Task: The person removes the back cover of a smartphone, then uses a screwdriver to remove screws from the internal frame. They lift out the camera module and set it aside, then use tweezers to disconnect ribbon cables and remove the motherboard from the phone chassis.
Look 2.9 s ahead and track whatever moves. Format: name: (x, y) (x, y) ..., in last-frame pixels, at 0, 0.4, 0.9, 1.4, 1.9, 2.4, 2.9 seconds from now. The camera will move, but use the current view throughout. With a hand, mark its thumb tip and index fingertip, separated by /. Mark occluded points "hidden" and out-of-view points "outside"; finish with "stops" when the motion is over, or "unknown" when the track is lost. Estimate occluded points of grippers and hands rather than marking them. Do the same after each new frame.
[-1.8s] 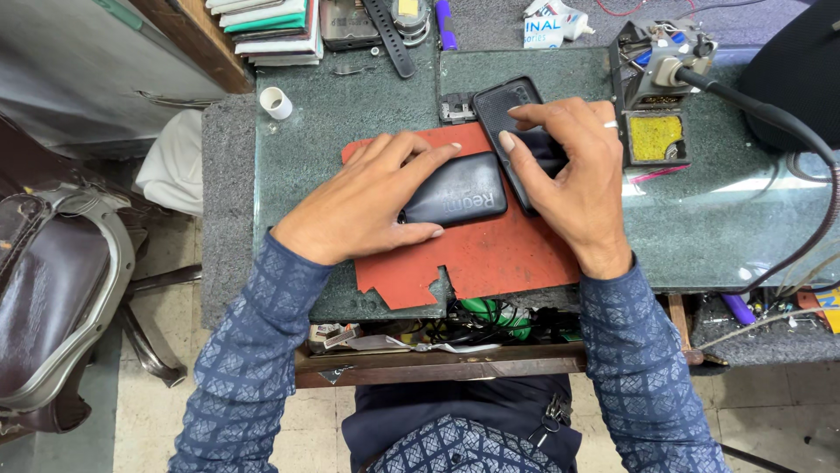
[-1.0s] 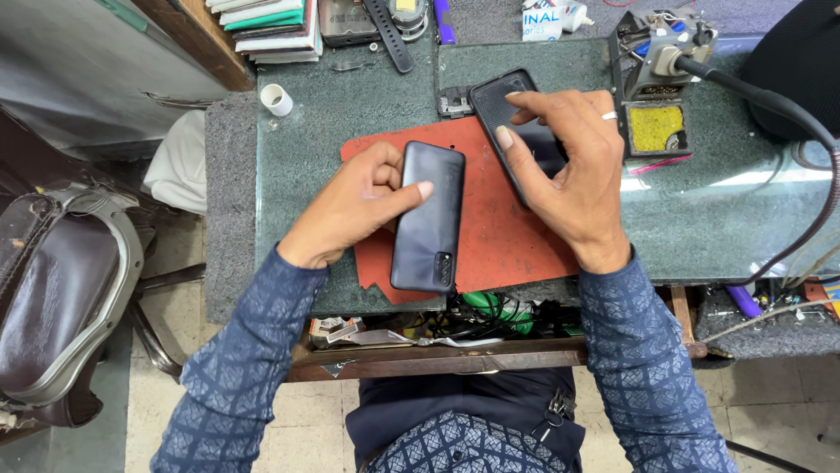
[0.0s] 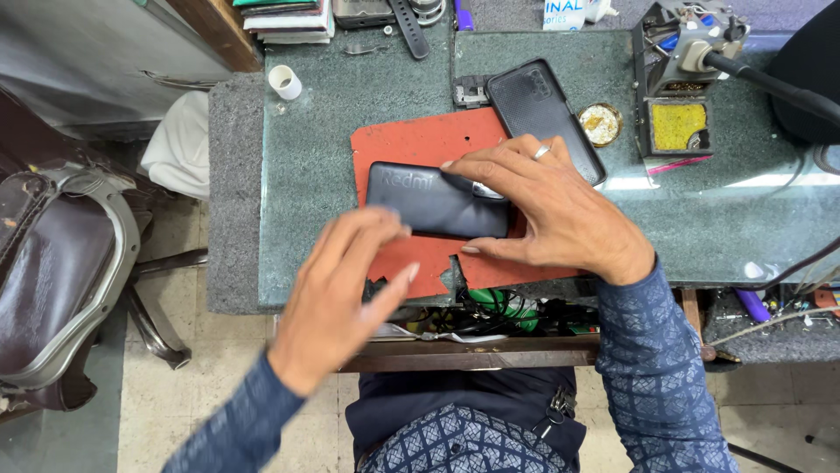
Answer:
black smartphone body: (440, 202) (443, 211) (447, 220) stops
dark Redmi phone back cover: (440, 201) (442, 209) (446, 217) (445, 218) (450, 187) (432, 144) (443, 160)
left hand: (411, 273)/(397, 226) (420, 254)/(423, 180) (426, 257)/(425, 192) (431, 261)/(427, 197) (427, 211)/(409, 176) (403, 143)/(396, 116) (407, 148)/(423, 119)
right hand: (476, 253)/(452, 168) (483, 252)/(459, 172) (484, 255)/(461, 184) (488, 260)/(459, 188) (506, 210)/(484, 147) (547, 120)/(572, 62) (579, 101)/(597, 66)

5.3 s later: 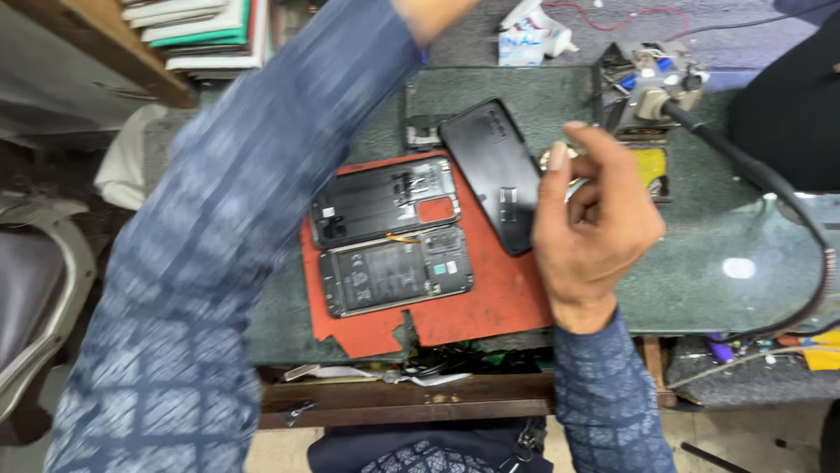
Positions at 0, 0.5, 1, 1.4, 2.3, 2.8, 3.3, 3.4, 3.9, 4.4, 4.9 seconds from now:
silver screwdriver with red cap: hidden (473, 185) (454, 209) (442, 216) (422, 225) (412, 218) (418, 233) (414, 234) (410, 228) (417, 238) (457, 201)
right hand: (555, 145)/(573, 124) (469, 206)/(475, 183) (440, 219)/(454, 166) (437, 221)/(443, 168) (423, 234)/(408, 190) (413, 229)/(395, 196) (405, 226)/(394, 202) (413, 220)/(392, 200) (416, 230)/(398, 198) (418, 229)/(404, 204) (450, 202)/(467, 151)

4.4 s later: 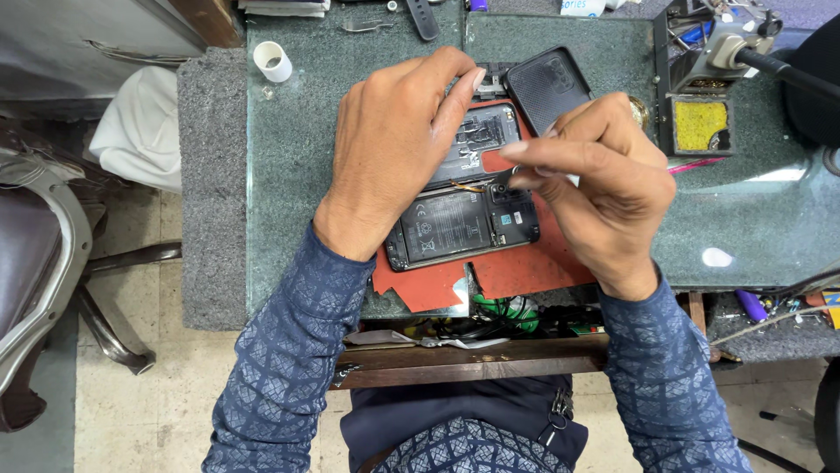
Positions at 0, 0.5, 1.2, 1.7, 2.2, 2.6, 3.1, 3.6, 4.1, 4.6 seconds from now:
silver screwdriver with red cap: (514, 171) (551, 135) (534, 140) (533, 141) (533, 141) (521, 156) (520, 165) (542, 141) (635, 87) (622, 156)
left hand: (477, 77)/(465, 74) (484, 86)/(476, 78) (484, 92)/(480, 80) (486, 93)/(483, 84) (489, 99)/(484, 89) (495, 120)/(493, 109) (492, 115)/(493, 104) (489, 108)/(488, 94) (545, 83)/(528, 74) (708, 63)/(680, 44)
right hand: (508, 165)/(512, 130) (537, 140)/(576, 76) (521, 149)/(547, 90) (518, 151)/(546, 92) (519, 151)/(548, 91) (513, 161)/(519, 118) (510, 165)/(514, 124) (525, 152)/(563, 86) (633, 97)/(688, 36) (606, 179)/(655, 158)

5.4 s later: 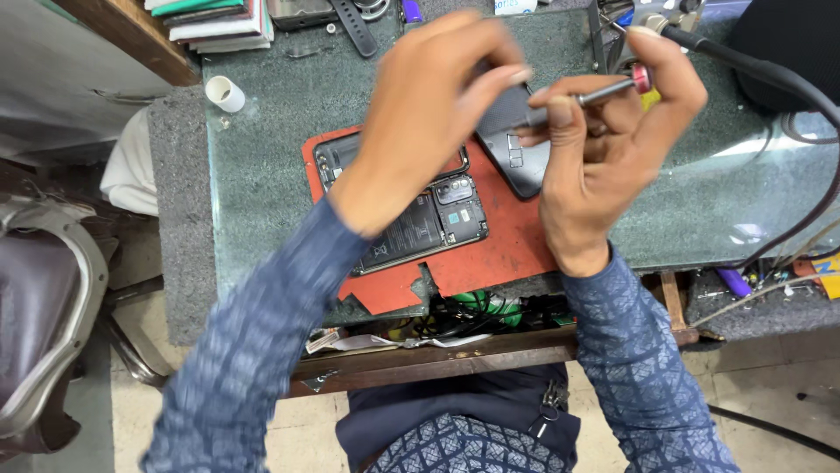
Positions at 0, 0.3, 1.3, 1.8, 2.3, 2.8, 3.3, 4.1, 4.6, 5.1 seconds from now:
silver screwdriver with red cap: (577, 101) (530, 94) (529, 101) (514, 121) (479, 133) stops
left hand: (515, 77)/(500, 70) (455, 122)/(457, 109) (449, 134)/(443, 117) (375, 94)/(399, 89) (411, 108)/(401, 113) (415, 112)/(405, 118) (415, 112)/(405, 119) (414, 111)/(400, 122) (414, 112)/(401, 123) (414, 110)/(395, 129)
right hand: (559, 96)/(637, 57) (516, 98)/(576, 35) (512, 104)/(574, 59) (493, 126)/(548, 73) (463, 128)/(488, 89) (462, 124)/(483, 89) (459, 125)/(480, 87) (471, 130)/(483, 87) (472, 133)/(488, 91) (478, 129)/(496, 88)

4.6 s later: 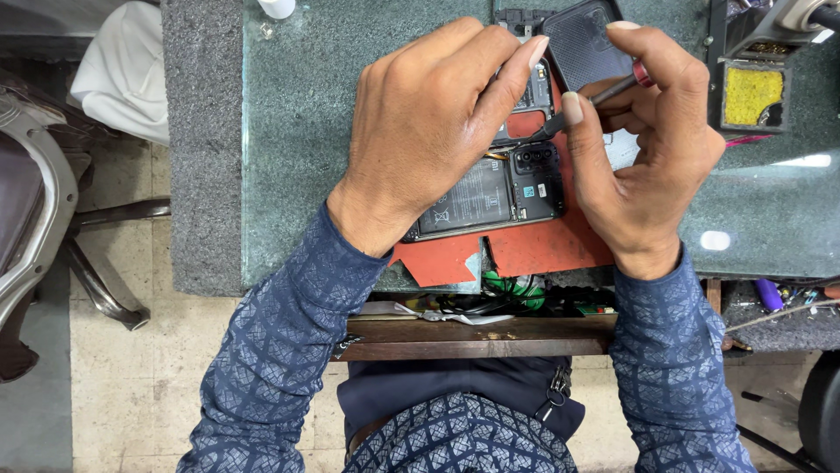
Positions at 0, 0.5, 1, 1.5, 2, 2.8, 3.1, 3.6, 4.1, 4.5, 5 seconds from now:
silver screwdriver with red cap: (584, 105) (588, 102) (573, 105) (611, 88) (631, 116) (625, 153) (619, 156) (581, 164) (604, 161) (600, 157) (608, 163)
left hand: (539, 56)/(511, 68) (541, 54)/(503, 74) (541, 55)/(507, 70) (542, 54)/(504, 68) (534, 53)/(506, 69) (538, 57)/(510, 72) (538, 57)/(511, 66) (529, 48)/(503, 54) (375, 103)/(410, 119) (474, 176)/(480, 166) (485, 185)/(487, 172)
right hand: (580, 96)/(628, 46) (589, 92)/(635, 44) (566, 87)/(597, 41) (622, 70)/(657, 14) (634, 104)/(690, 47) (620, 139)/(682, 104) (607, 141)/(668, 103) (588, 169)/(609, 125) (622, 169)/(627, 122) (605, 169)/(614, 115) (621, 166)/(616, 102)

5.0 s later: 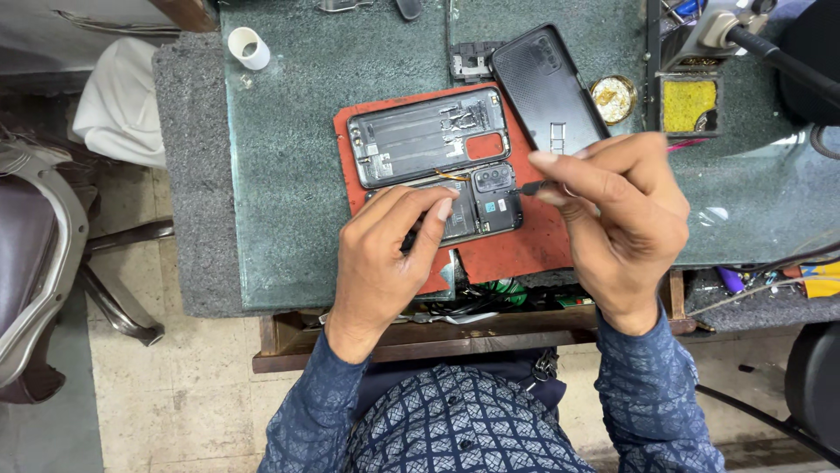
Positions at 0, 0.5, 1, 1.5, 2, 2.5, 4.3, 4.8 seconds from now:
silver screwdriver with red cap: (543, 188) (541, 172) (577, 193) (570, 212) stops
right hand: (558, 188)/(542, 139) (532, 188)/(556, 118) (572, 194)/(611, 186) (570, 218)/(578, 200) (566, 217)/(564, 200) (573, 212)/(569, 202) stops

